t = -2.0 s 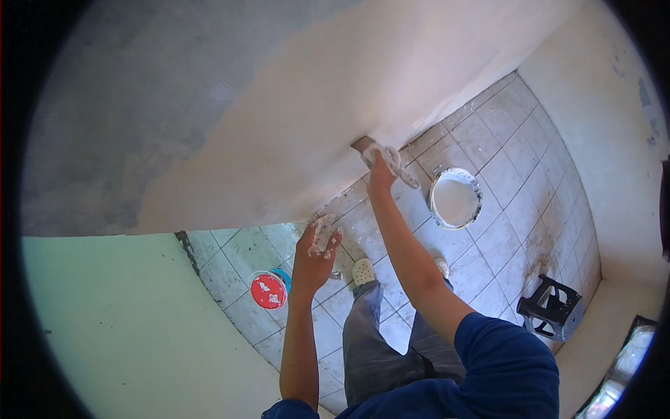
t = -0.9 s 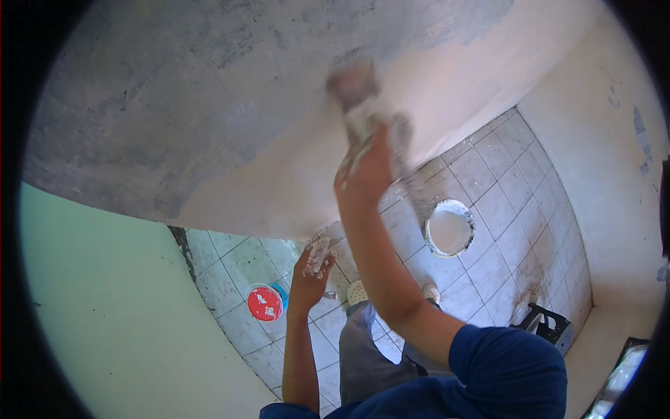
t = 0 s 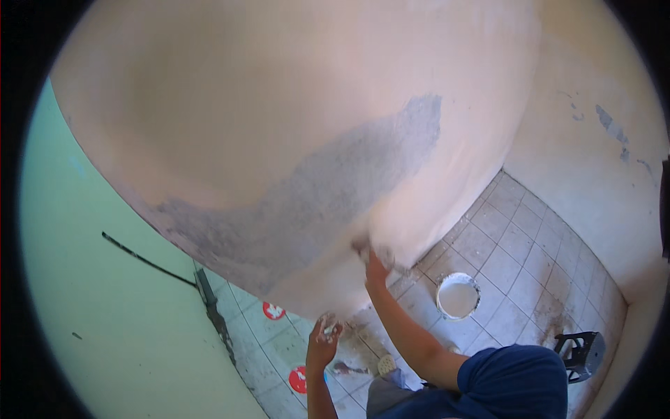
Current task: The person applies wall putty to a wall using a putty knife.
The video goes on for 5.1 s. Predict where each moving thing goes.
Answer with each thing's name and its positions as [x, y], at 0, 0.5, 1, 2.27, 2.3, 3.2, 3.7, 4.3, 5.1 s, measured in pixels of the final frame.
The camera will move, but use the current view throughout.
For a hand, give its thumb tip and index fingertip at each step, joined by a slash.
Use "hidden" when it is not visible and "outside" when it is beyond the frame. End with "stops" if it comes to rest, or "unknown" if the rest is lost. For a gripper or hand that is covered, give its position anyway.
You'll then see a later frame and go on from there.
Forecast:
wide paint-stained brush: [375, 256] [409, 170] [514, 275] [456, 308] [455, 309] [450, 312] [466, 304] [481, 279] [522, 213]
left hand: [338, 326]/[333, 317] [343, 315]/[340, 305] [394, 282]/[390, 274] [444, 327]/[439, 325] [445, 326]/[440, 325] [440, 326]/[435, 324] [443, 327]/[436, 326] [441, 296]/[439, 292] [491, 253]/[484, 252]
right hand: [370, 248]/[377, 242] [409, 160]/[421, 151] [515, 268]/[517, 268] [452, 312]/[453, 307] [451, 312]/[452, 307] [447, 315]/[449, 307] [463, 301]/[465, 299] [483, 277]/[479, 276] [523, 209]/[518, 207]

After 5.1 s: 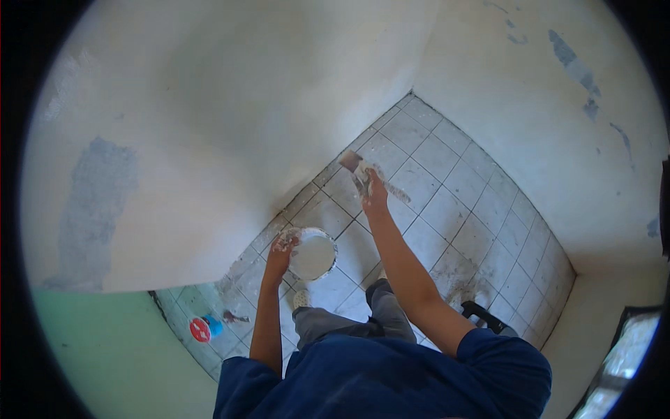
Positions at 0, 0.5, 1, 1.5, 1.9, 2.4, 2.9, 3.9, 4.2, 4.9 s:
wide paint-stained brush: [368, 175] [409, 132] [417, 97] [401, 97] [380, 116] [388, 44] [379, 110] [374, 52] [364, 68] [382, 19]
left hand: [293, 240]/[292, 233] [279, 247]/[281, 242] [315, 142]/[315, 143] [344, 106]/[342, 106] [355, 118]/[351, 119] [346, 137]/[341, 136] [348, 136]/[344, 138] [342, 135]/[339, 134] [345, 129]/[338, 127] [342, 134]/[337, 133]
right hand: [369, 171]/[364, 166] [412, 126]/[408, 124] [419, 94]/[418, 92] [401, 92]/[400, 92] [378, 113]/[381, 112] [389, 42]/[389, 39] [375, 105]/[379, 104] [378, 48]/[377, 46] [366, 69]/[370, 68] [389, 15]/[386, 13]

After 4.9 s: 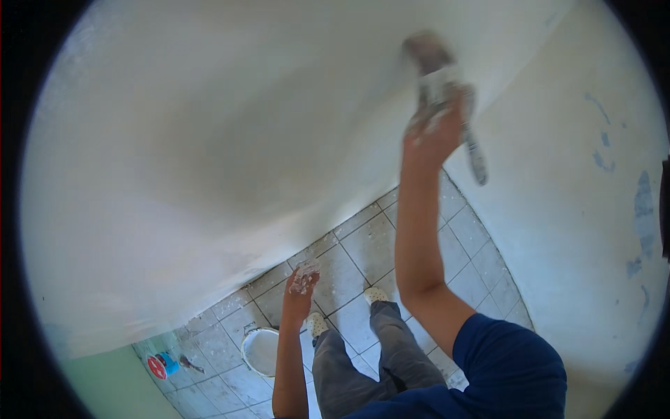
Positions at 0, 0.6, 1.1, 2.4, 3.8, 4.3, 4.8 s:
wide paint-stained brush: [444, 92] [361, 228] [282, 334] [271, 338] [348, 194] [390, 145] [359, 203]
left hand: [315, 279]/[310, 269] [305, 297]/[302, 291] [296, 373]/[296, 371] [293, 368]/[291, 367] [298, 299]/[297, 292] [302, 290]/[300, 283] [297, 284]/[295, 277]
right hand: [463, 90]/[456, 80] [354, 227]/[360, 219] [280, 340]/[279, 334] [267, 338]/[268, 335] [344, 187]/[356, 182] [397, 134]/[397, 129] [357, 196]/[367, 193]

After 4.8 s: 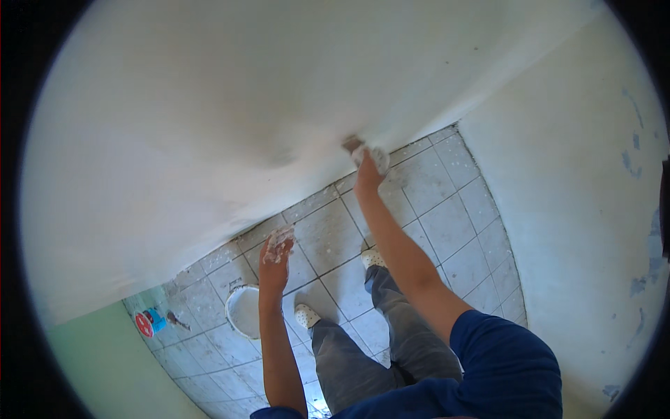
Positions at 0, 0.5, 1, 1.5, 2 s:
wide paint-stained brush: [367, 157] [353, 117] [364, 57] [339, 170] [298, 134]
left hand: [286, 243]/[286, 234] [254, 262]/[250, 252] [264, 261]/[263, 250] [270, 283]/[268, 275] [262, 278]/[260, 268]
right hand: [367, 148]/[378, 147] [356, 106]/[363, 101] [374, 44]/[371, 31] [331, 164]/[342, 158] [286, 128]/[301, 118]

